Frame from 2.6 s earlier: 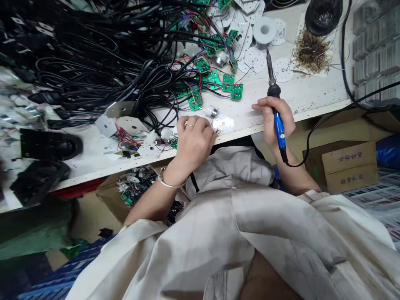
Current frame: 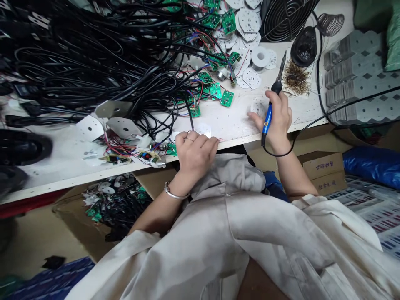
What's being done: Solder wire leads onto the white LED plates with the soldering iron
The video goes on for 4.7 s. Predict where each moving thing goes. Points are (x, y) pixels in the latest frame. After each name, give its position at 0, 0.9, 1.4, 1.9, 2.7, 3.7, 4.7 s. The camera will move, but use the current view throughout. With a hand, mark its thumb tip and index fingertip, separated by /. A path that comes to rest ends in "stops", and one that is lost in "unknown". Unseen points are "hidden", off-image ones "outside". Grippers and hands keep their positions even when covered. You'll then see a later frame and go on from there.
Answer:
blue soldering iron: (273, 102) (240, 120) (242, 124) (259, 139) (258, 139) (258, 138) (316, 114)
white LED plate: (258, 109) (224, 136) (226, 133) (226, 133) (227, 132) (227, 132) (231, 130)
left hand: (218, 140)/(216, 142) (215, 134)/(215, 137) (216, 132)/(217, 134) (216, 135)/(218, 136) (216, 133)/(218, 137) (215, 134)/(219, 136) (218, 135)/(221, 135)
right hand: (249, 114)/(264, 92) (222, 135)/(230, 112) (230, 135)/(228, 117) (260, 133)/(250, 135) (258, 131)/(248, 135) (257, 129)/(246, 134) (322, 101)/(311, 100)

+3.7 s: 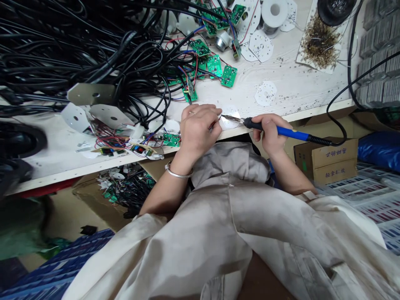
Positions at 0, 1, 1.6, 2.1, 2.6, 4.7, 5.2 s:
blue soldering iron: (266, 127) (342, 95) (340, 92) (249, 126) (269, 130) (256, 128) (256, 126)
left hand: (216, 121)/(220, 124) (219, 123)/(223, 123) (223, 119)/(221, 121) (223, 118)/(222, 121) (217, 120)/(220, 124) outside unknown
right hand: (265, 116)/(251, 122) (354, 77)/(337, 76) (353, 73)/(336, 72) (245, 130)/(241, 120) (267, 125)/(257, 121) (246, 137)/(249, 119) (244, 134)/(247, 119)

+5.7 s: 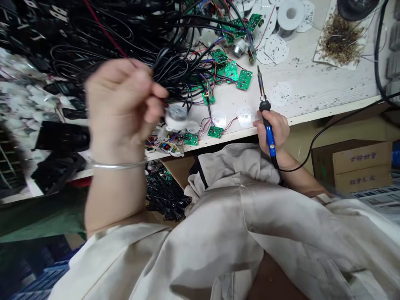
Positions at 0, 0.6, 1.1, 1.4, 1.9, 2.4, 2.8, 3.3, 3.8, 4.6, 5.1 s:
blue soldering iron: (267, 122) (266, 122) (259, 118) (259, 118) (259, 121) (259, 120) (258, 120) (271, 119) (285, 130) (279, 132) (279, 132)
small motor with wire leads: (176, 117) (230, 89) (231, 92) (228, 91) (227, 94) (230, 101) (233, 101) (232, 104) stops
left hand: (162, 71)/(163, 79) (231, 114)/(232, 105) (238, 118)/(228, 89) (242, 121)/(237, 94) (243, 123)/(246, 119) (247, 122)/(244, 123) (249, 120)/(244, 121) (240, 120)/(239, 123) (233, 119)/(235, 122) stops
right hand: (259, 127)/(259, 113) (258, 126)/(256, 115) (243, 120)/(245, 113) (246, 118)/(244, 115) (245, 121)/(243, 118) (247, 123)/(244, 119) (246, 122)/(244, 119) (263, 124)/(256, 111) (282, 119)/(275, 126) (271, 122)/(269, 129) (272, 122)/(270, 129)

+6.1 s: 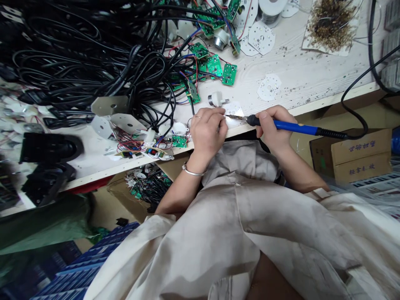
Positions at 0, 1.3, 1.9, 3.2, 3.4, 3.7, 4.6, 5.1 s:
blue soldering iron: (270, 123) (292, 89) (286, 82) (245, 111) (238, 116) (235, 116) (336, 76) (336, 74)
white LED plate: (233, 114) (232, 111) (215, 114) (140, 93) stops
white LED plate: (269, 88) (269, 88) (269, 88) (233, 116) (224, 118) (215, 123) (227, 115) (227, 115)
small motor with wire leads: (216, 99) (217, 99) hidden (148, 113) stops
green circuit board with wires: hidden hidden hidden (194, 102) (190, 115) hidden hidden hidden
left hand: (222, 118)/(224, 122) (223, 119)/(224, 119) (189, 116)/(192, 118) (197, 111)/(191, 103) (197, 117)/(196, 107) (203, 117)/(203, 119) (209, 116)/(205, 120) (211, 116)/(215, 117)
right hand: (262, 111)/(259, 121) (275, 92)/(283, 79) (267, 103)/(273, 75) (231, 121)/(229, 101) (231, 119)/(222, 108) (227, 118)/(218, 104) (344, 53)/(331, 49) (340, 53)/(330, 48)

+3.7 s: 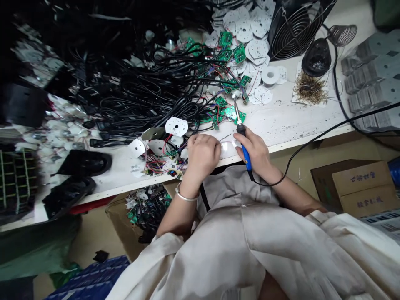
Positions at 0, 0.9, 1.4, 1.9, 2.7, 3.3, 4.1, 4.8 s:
blue soldering iron: (244, 143) (320, 118) (320, 117) (315, 128) (268, 150) (268, 150) (251, 152) (254, 152)
white LED plate: (227, 148) (238, 142) (238, 142) (238, 142) (238, 142) (238, 142) (237, 145) (237, 145)
left hand: (218, 143)/(217, 144) (222, 142)/(219, 145) (225, 143)/(227, 143) (227, 141)/(226, 145) (227, 143)/(228, 144) (227, 143)/(229, 144) (232, 147)/(231, 148) (228, 144)/(229, 145)
right hand: (237, 145)/(231, 134) (322, 106)/(313, 101) (319, 105)/(313, 100) (313, 116)/(301, 114) (260, 142)/(256, 147) (261, 142)/(256, 145) (242, 156)/(240, 146) (247, 156)/(244, 145)

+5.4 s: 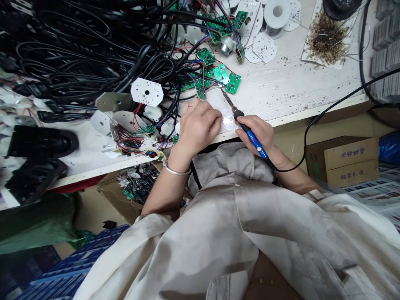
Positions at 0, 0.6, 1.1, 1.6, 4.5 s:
blue soldering iron: (246, 129) (247, 127) (264, 133) (264, 134) (250, 133)
left hand: (220, 117)/(218, 119) (222, 118)/(221, 121) (222, 119)/(223, 120) (221, 119)/(223, 121) outside
right hand: (237, 133)/(234, 121) (239, 132)/(236, 120) (258, 125)/(252, 127) (255, 128)/(249, 128) (242, 134)/(240, 125)

